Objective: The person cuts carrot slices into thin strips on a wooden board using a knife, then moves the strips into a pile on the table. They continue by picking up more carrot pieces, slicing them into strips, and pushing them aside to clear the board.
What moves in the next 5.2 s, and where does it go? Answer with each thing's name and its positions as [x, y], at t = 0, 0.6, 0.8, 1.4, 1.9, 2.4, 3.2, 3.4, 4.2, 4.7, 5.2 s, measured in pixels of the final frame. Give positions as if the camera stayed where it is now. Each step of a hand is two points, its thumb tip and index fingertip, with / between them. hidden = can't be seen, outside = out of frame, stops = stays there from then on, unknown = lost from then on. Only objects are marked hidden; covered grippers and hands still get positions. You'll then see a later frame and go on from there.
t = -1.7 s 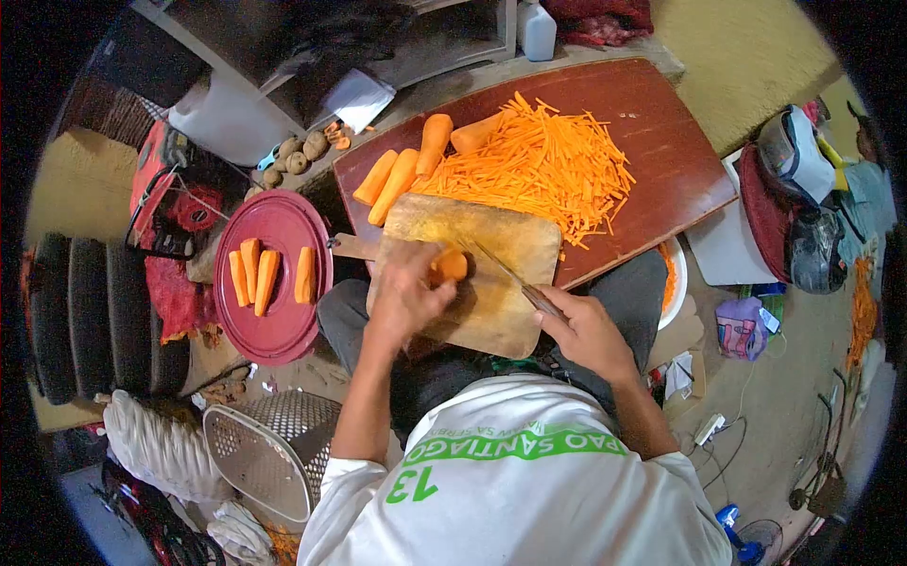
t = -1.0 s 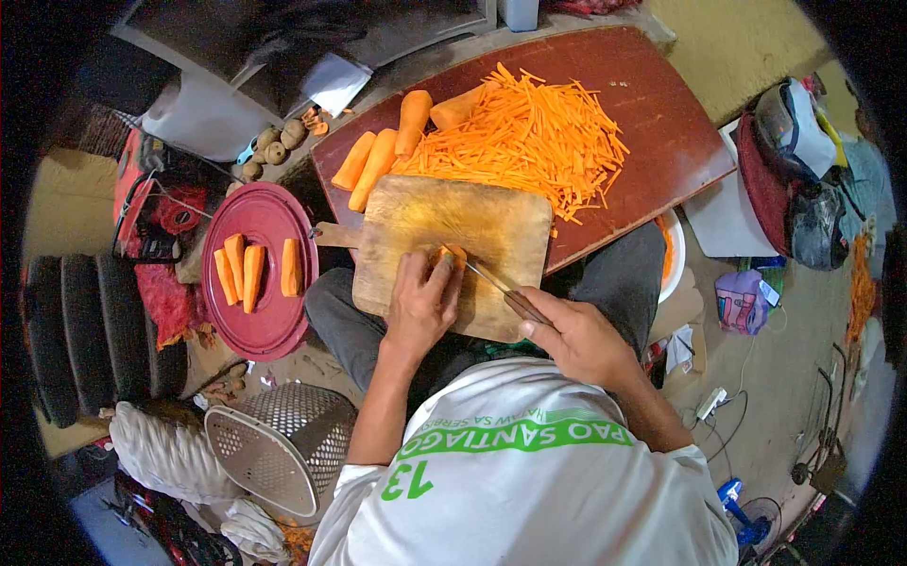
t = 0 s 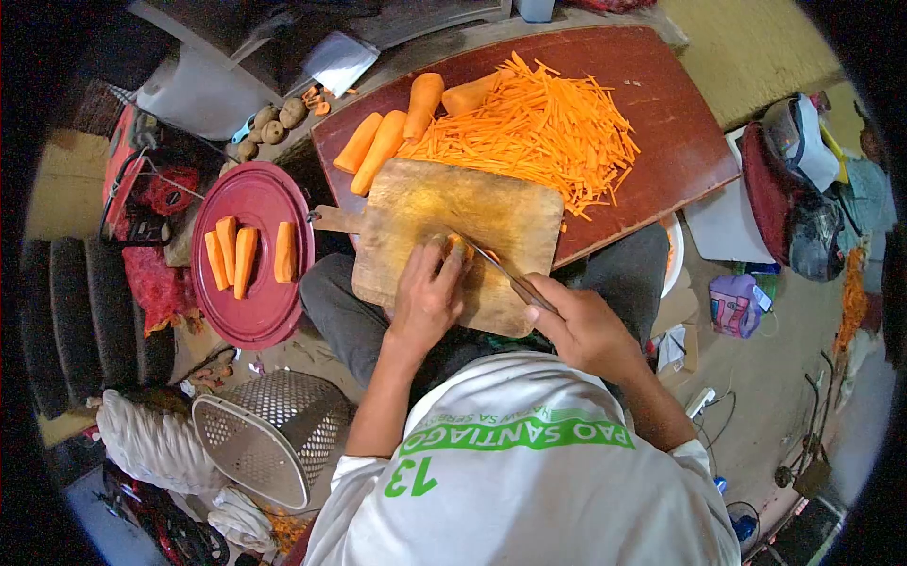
kitchen knife with wooden handle: [506, 275] [476, 250] [481, 250] [504, 273] [480, 253] [475, 257] [486, 267] [466, 250] [465, 254] [479, 261] [462, 259]
right hand: [532, 311]/[523, 288] [500, 277]/[491, 254] [509, 282]/[497, 262] [527, 310]/[518, 284] [510, 288]/[502, 270] [499, 291]/[496, 269] [507, 299]/[502, 274] [486, 278]/[484, 257] [489, 284]/[482, 263] [507, 292]/[497, 267] [484, 288]/[481, 267]

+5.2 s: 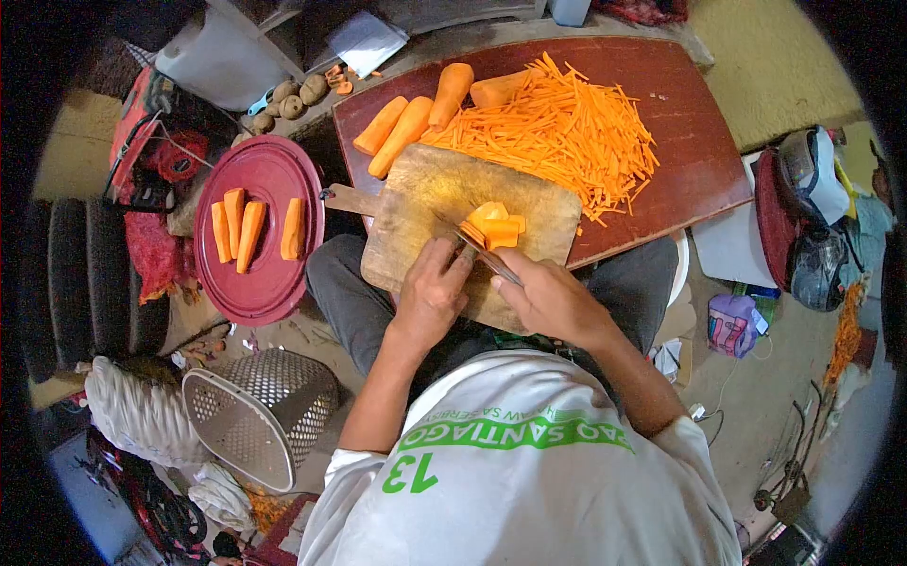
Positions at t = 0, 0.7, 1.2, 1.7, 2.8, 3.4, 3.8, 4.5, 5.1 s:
kitchen knife with wooden handle: [480, 252] [488, 257] [484, 244] [497, 266] [488, 257] [484, 255] [486, 250] [483, 259] [490, 255]
right hand: [501, 283]/[498, 261] [512, 293]/[507, 268] [508, 278]/[500, 258] [518, 303]/[514, 283] [511, 289]/[499, 268] [508, 285]/[504, 274] [511, 281]/[500, 267] [503, 287]/[495, 268] [513, 282]/[505, 280]

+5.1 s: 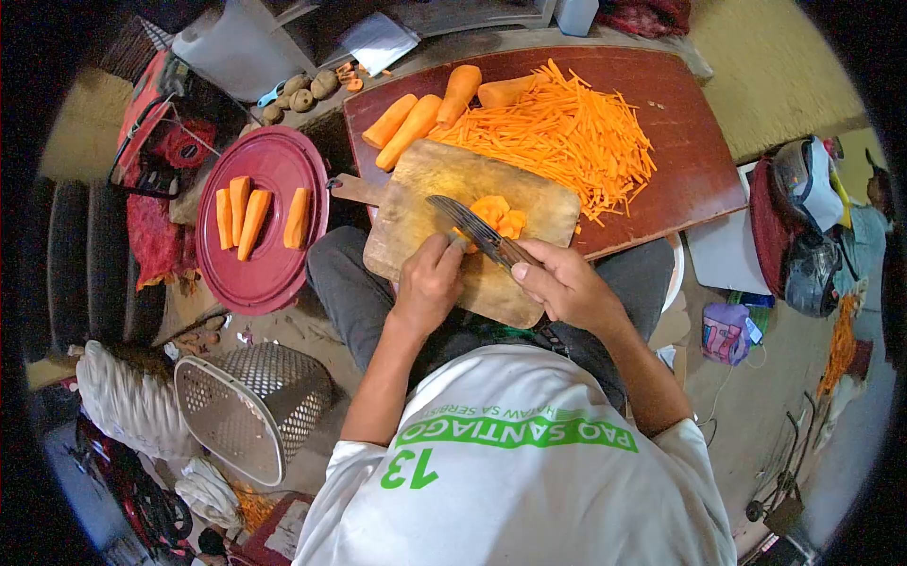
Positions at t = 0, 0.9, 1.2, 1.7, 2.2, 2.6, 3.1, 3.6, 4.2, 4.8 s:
kitchen knife with wooden handle: [493, 243] [482, 251] [479, 244] [562, 226] [494, 210] [537, 180] [567, 232] [564, 230] [561, 244] [537, 251]
bunch of flat carrot slices: [497, 216] [497, 216] [497, 216] [487, 219] [462, 187] [447, 164] stops
small stack of carrot slices: hidden hidden hidden hidden hidden [509, 217] [513, 213] [514, 218] [521, 238] [501, 251]
left hand: [452, 268]/[463, 244] [451, 274]/[460, 241] [454, 263]/[457, 238] [487, 249]/[468, 207] [476, 213]/[449, 168] [463, 184]/[437, 143] [522, 226]/[509, 184] [509, 229]/[516, 210] [522, 256]/[514, 226] [488, 259]/[486, 244]
right hand: [515, 269]/[506, 269] [501, 277]/[498, 266] [501, 268]/[490, 245] [577, 265]/[562, 258] [490, 238]/[488, 208] [547, 212]/[535, 191] [577, 270]/[562, 251] [572, 268]/[557, 247] [577, 275]/[552, 252] [554, 297]/[543, 260]

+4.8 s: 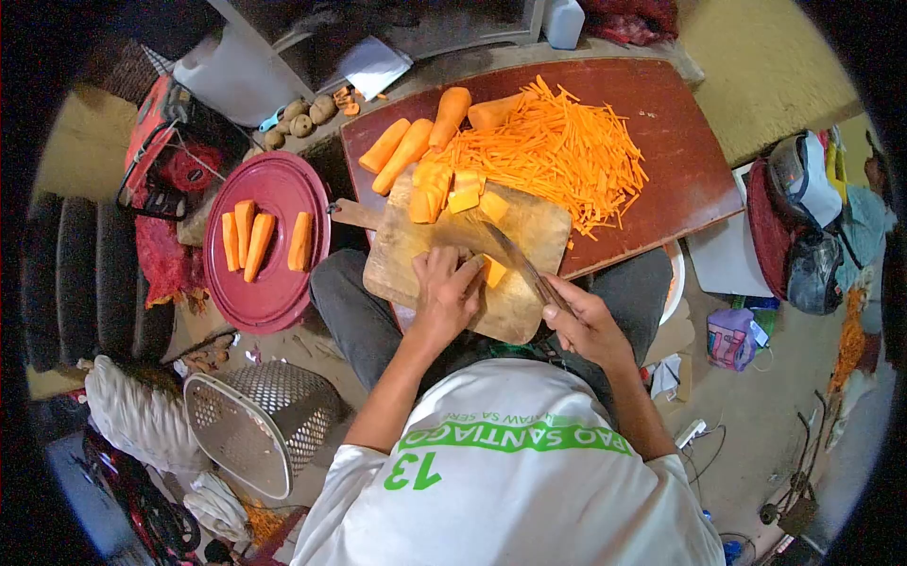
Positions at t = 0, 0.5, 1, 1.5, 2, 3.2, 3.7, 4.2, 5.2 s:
kitchen knife with wooden handle: [527, 269] [515, 286] [496, 274] [490, 271] [499, 285] [491, 284] [497, 288] [484, 278] [493, 284]
left hand: [481, 278]/[479, 264] [492, 290]/[489, 270] [490, 294]/[489, 276] [485, 299]/[490, 273] [481, 303]/[485, 276] stops
right hand: [544, 313]/[534, 277] [538, 327]/[532, 285] [523, 319]/[518, 287] [514, 311]/[513, 278] [518, 326]/[518, 294] [512, 320]/[509, 291] [516, 324]/[513, 294] [501, 306]/[497, 276] [507, 313]/[500, 285]

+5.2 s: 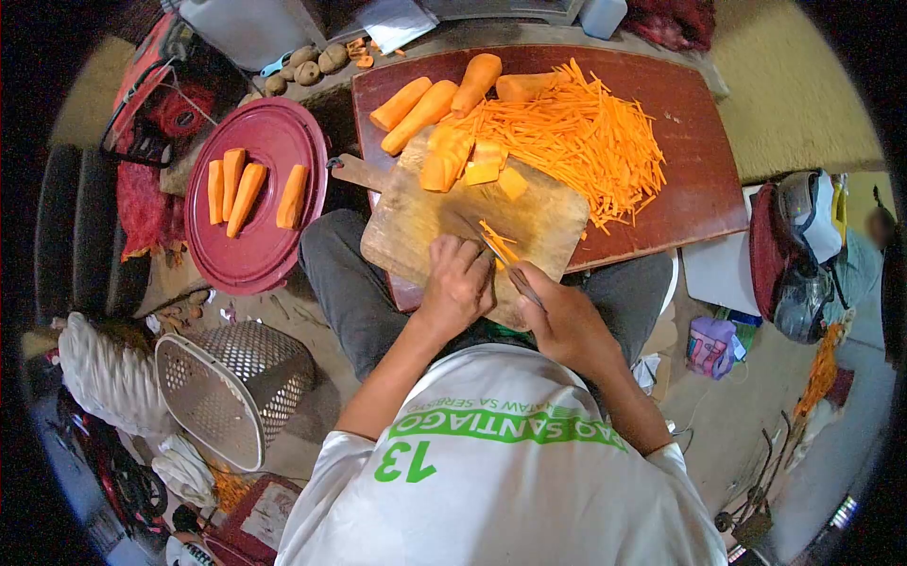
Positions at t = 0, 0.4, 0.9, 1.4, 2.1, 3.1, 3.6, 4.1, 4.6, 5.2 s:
kitchen knife with wooden handle: [509, 267] [506, 264] [508, 265] [517, 275] [537, 286] [595, 194] [560, 255] [524, 261] [506, 247] [508, 263]
small flat carrot slice: [512, 183] [512, 183] [512, 183] [512, 183] [517, 186] [470, 244] [477, 234] [478, 236] [479, 240] hidden
small bunch of thin carrot strips: [500, 245] [500, 245] [500, 245] [500, 245] [518, 250] hidden hidden hidden hidden hidden
left hand: [486, 278]/[490, 259] [487, 278]/[489, 259] [486, 276]/[487, 262] [470, 259]/[467, 257] [513, 199]/[522, 175] [470, 242]/[470, 225] [471, 230]/[471, 217] [475, 252]/[483, 231] [474, 258]/[484, 234] [470, 261]/[478, 238]
right hand: [521, 301]/[516, 269] [523, 301]/[521, 277] [523, 303]/[520, 275] [533, 308]/[529, 278] [556, 317]/[549, 286] [605, 221]/[598, 200] [571, 288]/[569, 257] [538, 296]/[536, 263] [518, 281]/[518, 254] [519, 299]/[517, 264]

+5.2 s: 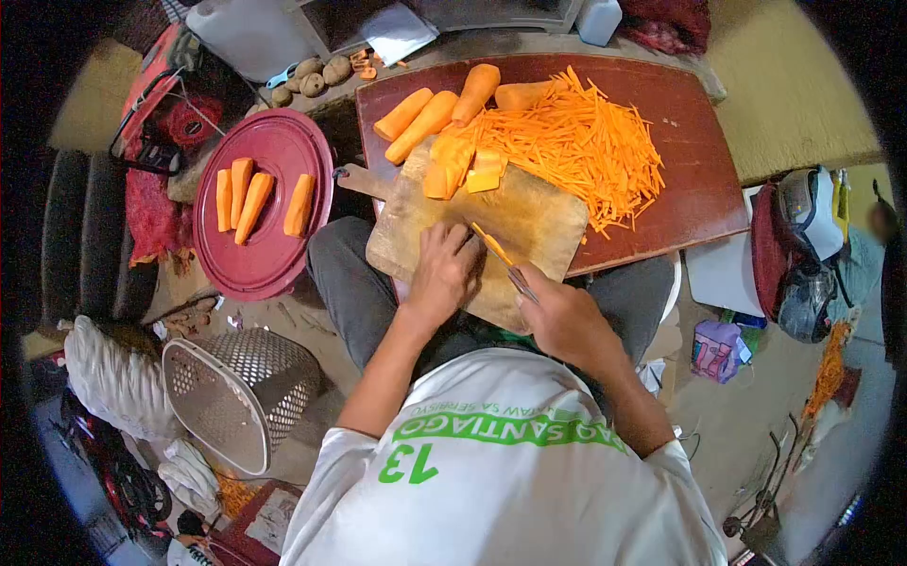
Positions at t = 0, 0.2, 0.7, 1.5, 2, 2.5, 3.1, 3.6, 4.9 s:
kitchen knife with wooden handle: [509, 267] [496, 258] [508, 273] [499, 272] [488, 253] [494, 268] [493, 263] [493, 267] [541, 249]
left hand: [472, 266]/[480, 243] [472, 264]/[479, 244] [468, 267]/[475, 242] [463, 265]/[467, 246] [466, 266]/[470, 247] [464, 266]/[467, 244] [466, 266]/[466, 248] [468, 263]/[467, 242] [462, 257]/[459, 253]
right hand: [520, 302]/[517, 268] [513, 290]/[509, 259] [519, 309]/[520, 279] [513, 309]/[513, 282] [500, 290]/[501, 262] [507, 300]/[508, 272] [503, 296]/[503, 268] [504, 298]/[504, 275] [565, 278]/[561, 256]

